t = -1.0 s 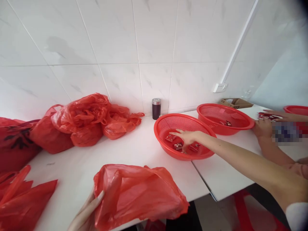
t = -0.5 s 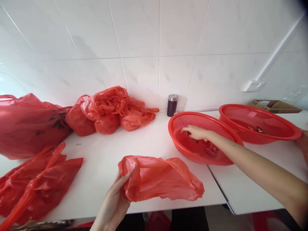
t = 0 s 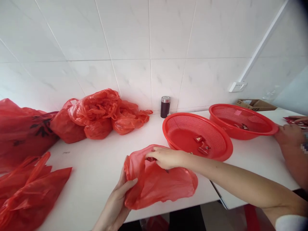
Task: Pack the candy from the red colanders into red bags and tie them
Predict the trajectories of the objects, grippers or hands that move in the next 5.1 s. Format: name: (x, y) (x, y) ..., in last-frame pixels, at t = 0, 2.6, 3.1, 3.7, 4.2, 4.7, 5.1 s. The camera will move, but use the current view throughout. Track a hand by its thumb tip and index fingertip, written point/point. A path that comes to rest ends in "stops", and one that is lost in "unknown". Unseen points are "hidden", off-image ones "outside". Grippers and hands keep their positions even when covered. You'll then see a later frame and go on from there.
red plastic bag: (161, 181) (139, 183) (132, 176) (122, 190) (116, 196) (134, 177) (126, 180)
handful of wrapped candies: (152, 158) (134, 180) hidden hidden hidden hidden hidden
handful of wrapped candies: (202, 146) (151, 172) hidden hidden hidden hidden hidden
left hand: (139, 177)/(130, 159) (107, 185)/(109, 177) (70, 148)/(72, 148) (142, 159)/(138, 154) (124, 153)/(129, 163) (120, 153)/(128, 150) (121, 156)/(130, 148)
right hand: (158, 168)/(144, 167) (157, 188)/(153, 177) (177, 125)/(171, 129) (128, 143)/(105, 145) (125, 177)/(124, 168) (130, 151)/(127, 155) (139, 138)/(141, 147)

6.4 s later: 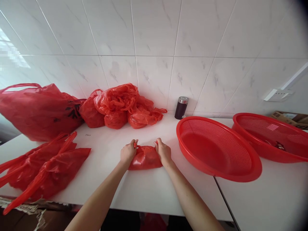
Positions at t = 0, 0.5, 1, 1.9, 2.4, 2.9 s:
red plastic bag: (145, 158) (145, 158) (143, 157) (131, 152) outside outside
right hand: (156, 142)/(156, 144) (156, 143)/(156, 145) (166, 140)/(163, 141) (165, 140)/(164, 142) (94, 212)/(86, 201) outside

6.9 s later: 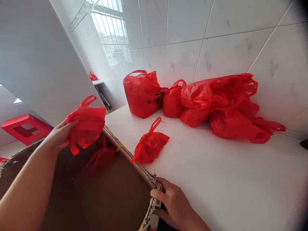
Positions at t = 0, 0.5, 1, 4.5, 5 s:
tied red bag of candy: (88, 126) (96, 149) (102, 167) hidden hidden
bundle of crumpled red bags: (238, 124) (238, 124) (238, 124) (238, 124) (255, 134)

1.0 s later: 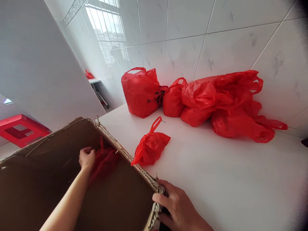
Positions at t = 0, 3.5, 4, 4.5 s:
bundle of crumpled red bags: (241, 123) (241, 123) (258, 134) (271, 167)
left hand: (97, 143)/(94, 142) (232, 129)/(224, 123) (248, 131)/(243, 131) (271, 148)/(275, 158)

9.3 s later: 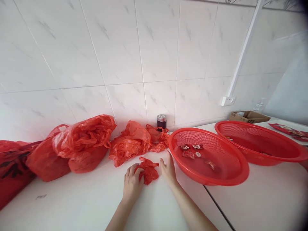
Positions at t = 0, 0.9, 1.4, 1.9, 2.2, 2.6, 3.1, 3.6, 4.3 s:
small crumpled red bag: (149, 171) (138, 164) (145, 170) (158, 181) stops
red plastic bag: (157, 139) (156, 159) (147, 176) (133, 193) (132, 206) (151, 219) outside outside (164, 224)
left hand: (141, 176)/(144, 172) (134, 169)/(135, 167) (120, 164)/(121, 163) (126, 185)/(128, 184) (111, 204)/(111, 208) (125, 205)/(126, 192) (106, 207)/(105, 210) (145, 225)/(153, 223) (120, 225)/(130, 210)
right hand: (162, 157)/(165, 148) (147, 155)/(152, 151) (144, 203)/(143, 181) (143, 188)/(143, 181) (177, 172)/(174, 178) (161, 200)/(152, 200) (198, 203)/(197, 216) (178, 223)/outside (193, 222)/outside

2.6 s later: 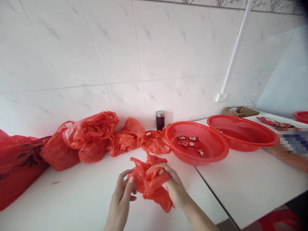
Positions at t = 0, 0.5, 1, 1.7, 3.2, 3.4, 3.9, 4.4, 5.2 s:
red plastic bag: (152, 183) (171, 191) (165, 206) (162, 191) hidden hidden hidden (149, 206) (141, 199)
handful of wrapped candies: (189, 142) (189, 142) (189, 142) (189, 142) (190, 149) (189, 151) (200, 160) (198, 148) (149, 204)
left hand: (132, 178)/(131, 173) (114, 185)/(114, 187) (147, 197)/(153, 196) (127, 199)/(134, 188) unknown
right hand: (159, 171)/(152, 172) (187, 174)/(187, 183) (171, 185)/(170, 196) (183, 186)/(180, 195) (187, 155)/(182, 140) (187, 157)/(182, 146) (211, 175)/(194, 158) (200, 153)/(195, 151) (168, 199)/(159, 187)

